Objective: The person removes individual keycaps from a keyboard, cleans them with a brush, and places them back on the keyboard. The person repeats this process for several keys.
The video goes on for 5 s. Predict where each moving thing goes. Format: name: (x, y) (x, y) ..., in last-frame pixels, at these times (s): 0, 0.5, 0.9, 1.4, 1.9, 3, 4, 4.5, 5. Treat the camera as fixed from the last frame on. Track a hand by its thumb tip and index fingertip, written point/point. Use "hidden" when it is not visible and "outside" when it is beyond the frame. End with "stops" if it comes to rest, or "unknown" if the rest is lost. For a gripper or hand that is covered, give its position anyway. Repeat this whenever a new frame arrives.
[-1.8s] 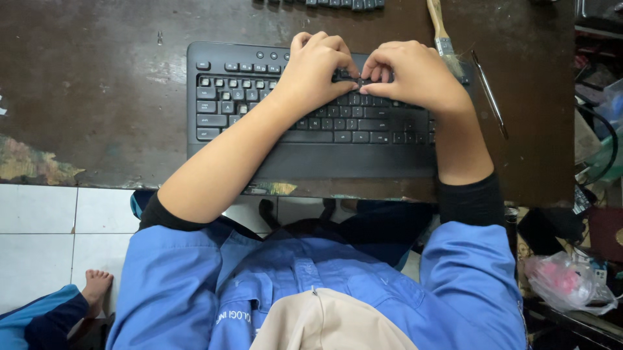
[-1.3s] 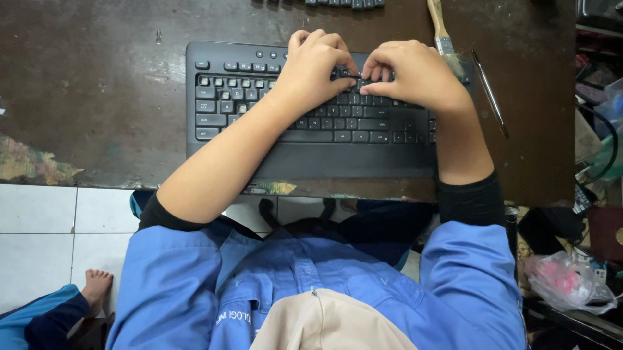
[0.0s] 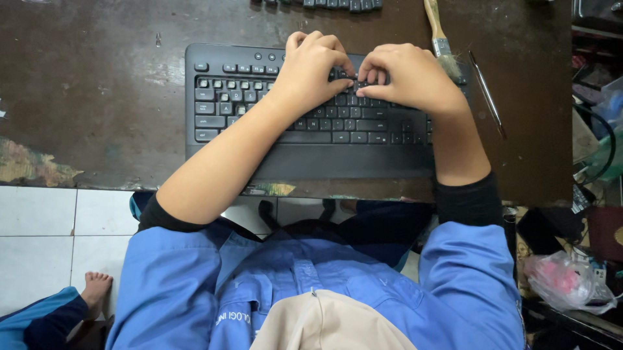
wooden-handled paintbrush: (438, 33) (438, 33) (438, 33) (438, 33) (438, 33) (438, 33) (439, 29) outside (430, 63)
black keycap: (355, 86) (357, 84) (357, 85) (357, 85) (358, 86) hidden (352, 29) (352, 38) (343, 37)
left hand: (349, 83)/(350, 78) (356, 89)/(350, 83) (356, 90)/(352, 83) (352, 87)/(351, 80) (355, 89)/(350, 90) (323, 37)/(353, 36) (358, 41)/(357, 27) (361, 54)/(353, 32) (340, 51)/(346, 33)
right hand: (361, 94)/(365, 83) (360, 93)/(367, 82) (361, 93)/(366, 82) (363, 92)/(367, 84) (364, 93)/(371, 88) (379, 17)/outside (426, 39)/outside (438, 1)/outside (395, 50)/(390, 35)

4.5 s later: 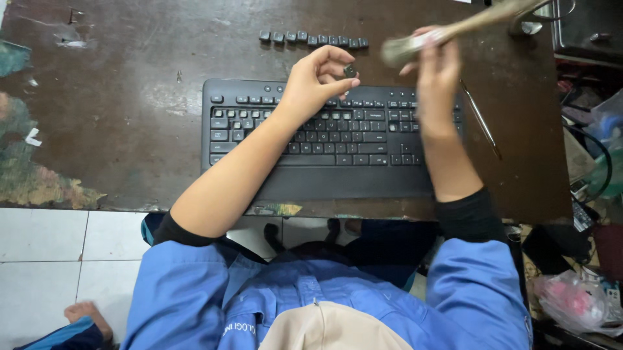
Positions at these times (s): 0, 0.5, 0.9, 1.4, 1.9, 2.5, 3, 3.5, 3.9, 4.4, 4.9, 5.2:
wooden-handled paintbrush: (453, 31) (419, 91) (390, 119) (415, 87) (406, 109) (416, 108) (416, 103) (417, 86) (414, 104) (410, 89) (412, 102) (412, 88)
left hand: (358, 84)/(350, 65) (340, 82)/(344, 66) (332, 86)/(349, 72) (352, 78)/(354, 64) (344, 94)/(360, 74) (347, 85)/(355, 71) (345, 88)/(357, 77) (350, 87)/(352, 75) (341, 92)/(348, 80) (353, 86)/(349, 74) (339, 90)/(348, 76) (351, 87)/(351, 75)
right hand: (424, 38)/(416, 35) (388, 81)/(383, 68) (360, 110)/(357, 99) (392, 61)/(384, 71) (372, 90)/(365, 95) (391, 84)/(382, 90) (388, 79)/(377, 89) (389, 62)/(380, 71) (384, 79)/(375, 86) (392, 64)/(384, 73) (380, 75)/(373, 83) (387, 64)/(380, 73)

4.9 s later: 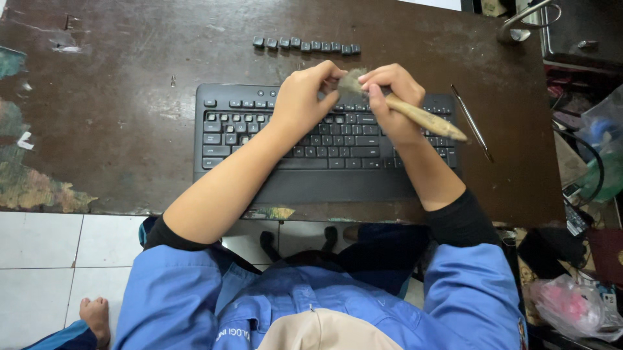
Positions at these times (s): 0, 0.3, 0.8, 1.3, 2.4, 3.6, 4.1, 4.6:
wooden-handled paintbrush: (402, 107) (402, 94) (403, 99) (393, 115) (403, 97) (408, 94) (402, 101) (408, 95)
left hand: (332, 96)/(341, 82) (344, 93)/(343, 81) (336, 90)/(341, 79) (327, 96)/(338, 85) (346, 97)/(338, 86) (338, 94)/(346, 77) (335, 99)/(342, 82) (346, 102)/(351, 83)
right hand: (371, 81)/(365, 89) (378, 70)/(371, 79) (371, 75)/(365, 84) (363, 91)/(358, 96) (380, 72)/(372, 82) (379, 72)/(369, 84) (367, 81)/(362, 92) (382, 70)/(375, 82)

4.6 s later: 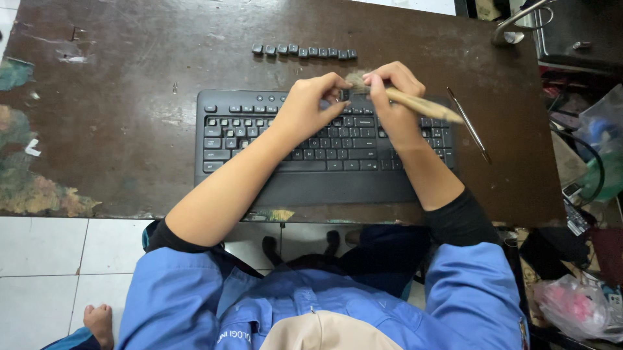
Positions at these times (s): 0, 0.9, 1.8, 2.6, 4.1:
wooden-handled paintbrush: (402, 98) (395, 114) (396, 98) (396, 106) (395, 99)
black keycap: (344, 94) hidden (333, 86) hidden (336, 87)
left hand: (343, 106)/(346, 87) (335, 105)/(340, 87) (335, 97)/(338, 79) stops
right hand: (375, 74)/(370, 86) (362, 91)/(357, 100) (368, 77)/(363, 90) (365, 81)/(360, 92) (369, 76)/(366, 89)

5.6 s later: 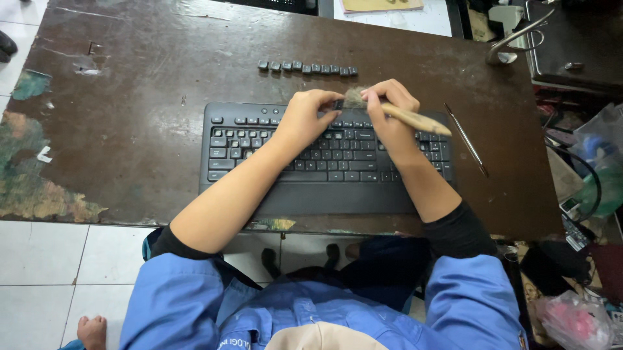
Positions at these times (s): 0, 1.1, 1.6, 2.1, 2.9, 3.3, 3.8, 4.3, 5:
wooden-handled paintbrush: (395, 112) (396, 107) (392, 118) (394, 120) (389, 130) (386, 116) (394, 109) (392, 120) (402, 116)
right hand: (371, 91)/(367, 101) (367, 91)/(365, 101) (360, 99)/(356, 109) (361, 102)/(358, 110) (353, 108)/(354, 115) (362, 98)/(362, 104) (366, 93)/(364, 104) (360, 100)/(359, 110) (374, 91)/(369, 103)

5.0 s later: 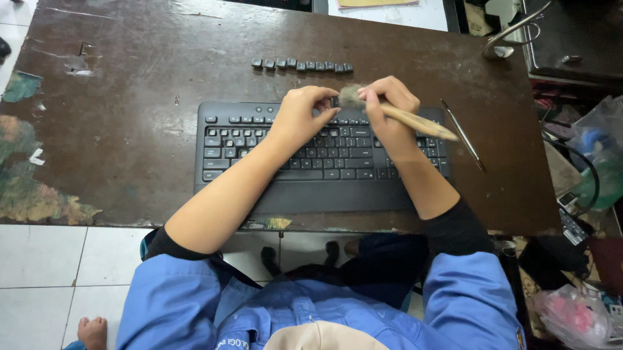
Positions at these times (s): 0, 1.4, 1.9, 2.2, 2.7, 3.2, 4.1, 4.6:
wooden-handled paintbrush: (396, 113) (375, 118) (362, 127) (365, 121) (405, 95) stops
black keycap: (335, 101) (329, 92) (335, 93) (338, 94) (335, 77) (336, 72) (336, 88) (333, 77)
left hand: (334, 111)/(337, 94) (333, 99)/(336, 82) (333, 91)/(341, 90) (335, 95)/(341, 89) (335, 90)/(337, 79) (330, 83)/(337, 68) (340, 97)/(339, 91) (332, 89)/(334, 74)
right hand: (367, 89)/(363, 101) (352, 99)/(345, 94) (341, 108)/(333, 95) (347, 102)/(340, 94) (373, 87)/(383, 76) (377, 84)/(384, 74) (371, 86)/(373, 81) (373, 87)/(377, 79)

